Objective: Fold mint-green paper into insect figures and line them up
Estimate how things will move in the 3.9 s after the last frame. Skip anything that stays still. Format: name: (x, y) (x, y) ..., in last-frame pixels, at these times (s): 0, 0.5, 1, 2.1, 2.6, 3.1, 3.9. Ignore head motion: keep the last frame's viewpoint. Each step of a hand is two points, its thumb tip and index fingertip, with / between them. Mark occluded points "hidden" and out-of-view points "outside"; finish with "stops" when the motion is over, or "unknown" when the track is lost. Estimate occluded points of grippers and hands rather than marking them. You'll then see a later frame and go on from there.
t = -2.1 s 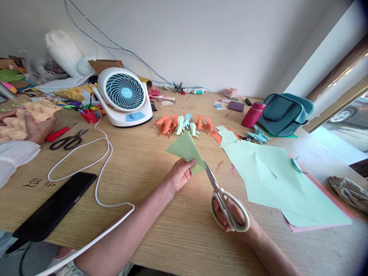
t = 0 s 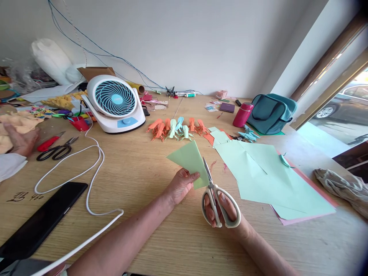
left hand: (201, 174)/(201, 168) (197, 170)/(199, 166) (192, 165)/(193, 162) (193, 167)/(195, 163) (194, 168)/(196, 164) (196, 170)/(198, 165) (197, 170)/(199, 166)

